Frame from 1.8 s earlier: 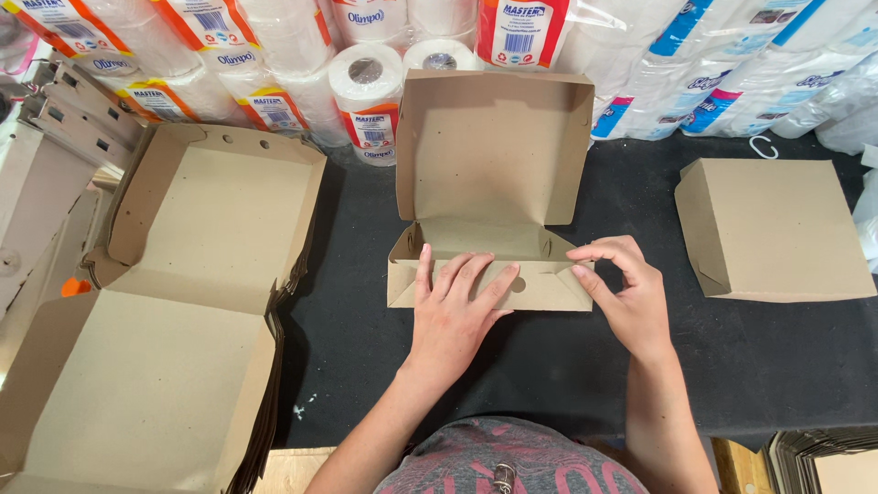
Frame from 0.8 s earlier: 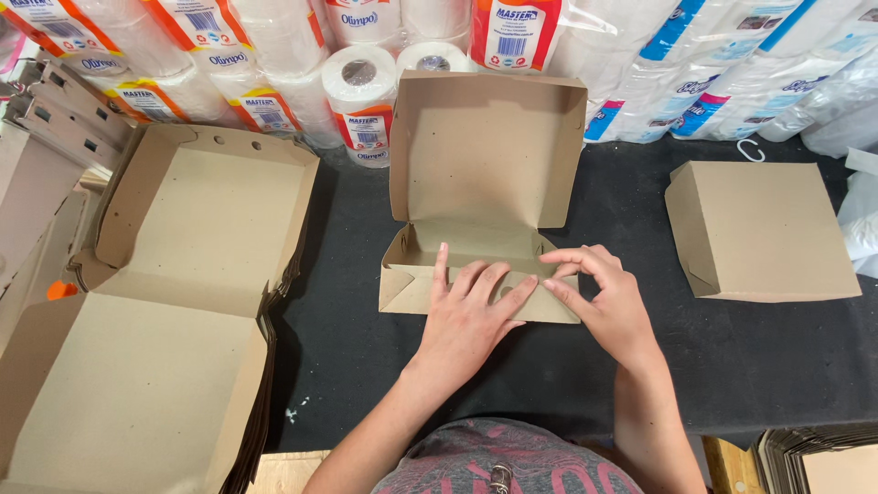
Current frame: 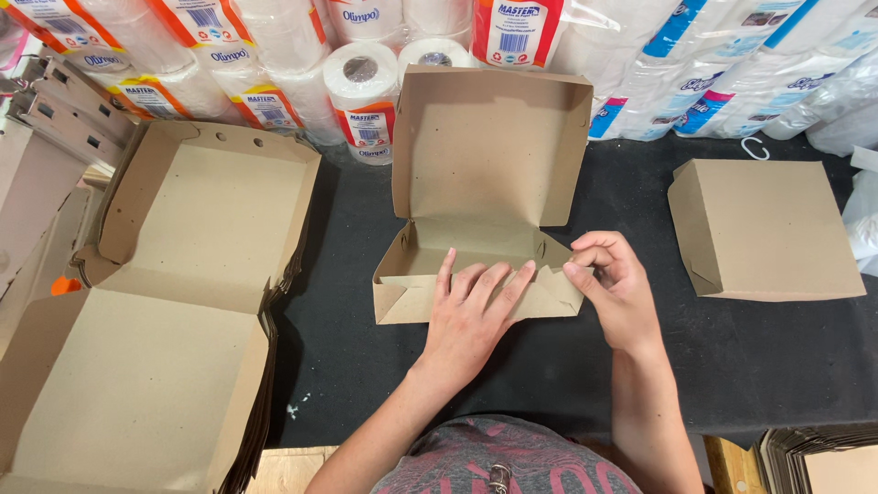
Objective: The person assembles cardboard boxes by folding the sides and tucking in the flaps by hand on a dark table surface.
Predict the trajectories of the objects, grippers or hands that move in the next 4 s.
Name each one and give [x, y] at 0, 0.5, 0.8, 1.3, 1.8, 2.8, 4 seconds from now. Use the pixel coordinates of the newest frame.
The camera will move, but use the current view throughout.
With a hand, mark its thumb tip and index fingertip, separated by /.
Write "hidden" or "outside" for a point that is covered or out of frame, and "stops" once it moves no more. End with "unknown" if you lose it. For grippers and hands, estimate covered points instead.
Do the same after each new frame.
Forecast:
brown cardboard clamshell box: [480, 215] [482, 216] [481, 215] [478, 215] [479, 218] [484, 230] [525, 208]
left hand: [511, 313]/[533, 268] [509, 310]/[529, 257] [513, 318]/[526, 264] [403, 272]/[401, 275] [369, 266]/[383, 285] [465, 350]/[467, 345] [498, 327]/[497, 276]
right hand: [566, 268]/[572, 247] [615, 329]/[596, 266] [540, 323]/[557, 262] [540, 319]/[555, 295] [542, 327]/[558, 303] [574, 189]/[575, 181] [555, 277]/[546, 267]

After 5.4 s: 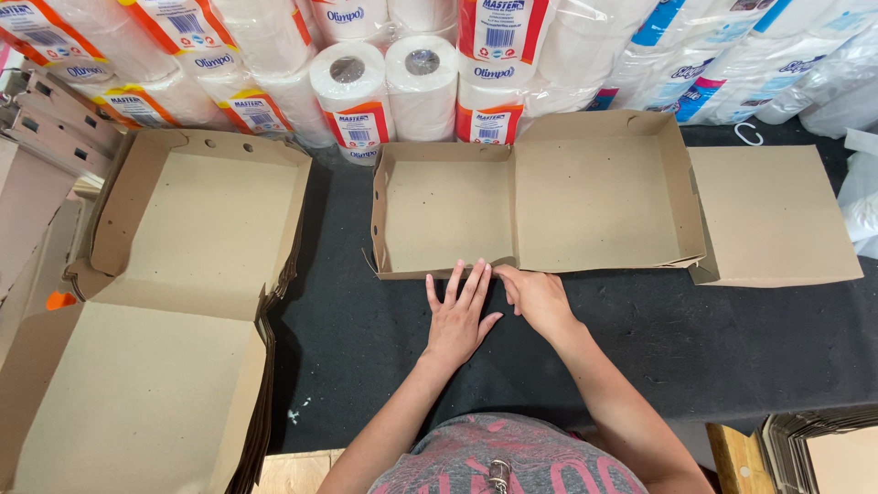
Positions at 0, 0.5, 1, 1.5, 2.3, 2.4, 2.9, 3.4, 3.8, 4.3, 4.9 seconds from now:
brown cardboard clamshell box: [519, 200] [516, 204] [518, 200] [523, 206] [403, 227] [403, 227] [402, 227] [403, 230] [404, 229] stops
left hand: [500, 313]/[490, 268] [483, 296]/[489, 261] [472, 294]/[482, 259] [449, 280]/[451, 268] [385, 307]/[369, 307] [443, 320]/[431, 313] [466, 305]/[468, 296] [461, 304]/[467, 293] [460, 304]/[465, 293] [462, 307]/[467, 292] [511, 306]/[534, 282]
right hand: [506, 280]/[494, 283] [504, 277]/[495, 277] [510, 274]/[501, 270] [591, 293]/[598, 260] [516, 299]/[512, 293] [517, 300]/[517, 286] [549, 305]/[551, 291] [543, 294]/[538, 292] [548, 291]/[544, 289] [545, 289]/[540, 288] [551, 283]/[548, 280]

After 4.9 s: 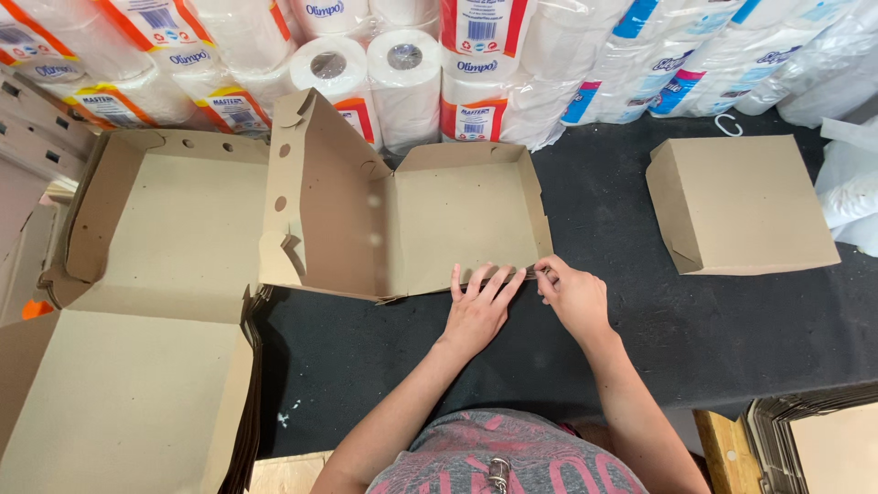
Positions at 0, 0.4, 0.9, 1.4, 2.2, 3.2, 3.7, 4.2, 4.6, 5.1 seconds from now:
brown cardboard clamshell box: [395, 220] [405, 218] [404, 221] [424, 224] [481, 223] [403, 234] [404, 226] [406, 226] [401, 228] [488, 232]
left hand: [500, 299]/[522, 275] [500, 298]/[520, 269] [493, 290]/[510, 282] [524, 295]/[532, 280] [423, 154]/[444, 103] [412, 315]/[411, 303] [414, 297]/[421, 289] [414, 298]/[423, 291] [407, 300]/[411, 303] [437, 329]/[439, 328]
right hand: [539, 275]/[535, 272] [541, 276]/[534, 273] [562, 285]/[563, 267] [543, 276]/[551, 261] [623, 270]/[660, 229] [499, 315]/[493, 297] [502, 296]/[501, 282] [499, 297]/[498, 282] [526, 290]/[528, 272] [620, 284]/[627, 269]

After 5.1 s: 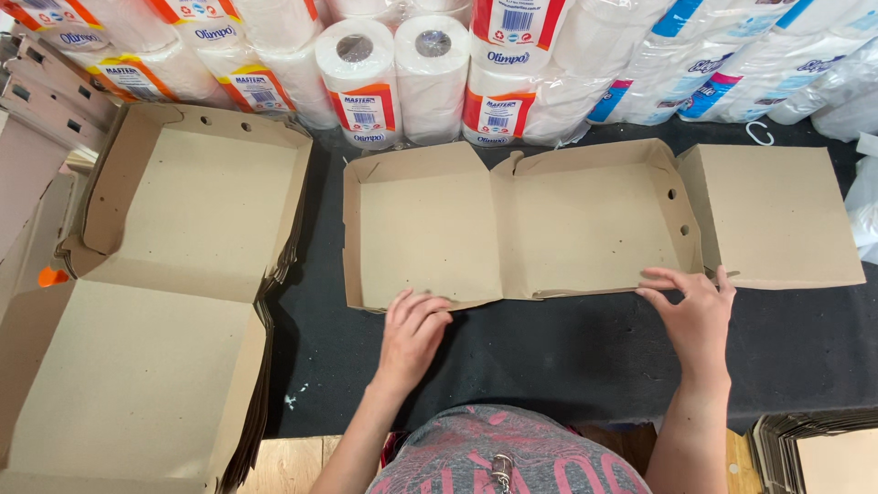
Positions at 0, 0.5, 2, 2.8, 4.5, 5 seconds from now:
brown cardboard clamshell box: [505, 226] [504, 228] [499, 228] [470, 257] [150, 294] [163, 289]
left hand: [448, 322]/[449, 321] [368, 309]/[373, 303] [329, 248]/[330, 229] [303, 309]/[290, 274] outside [85, 491]/[14, 492]
right hand: [636, 289]/[644, 273] [485, 319]/[476, 310] [517, 288]/[507, 269] [559, 197]/[579, 166] [620, 239]/[624, 218] [751, 249]/[764, 226]

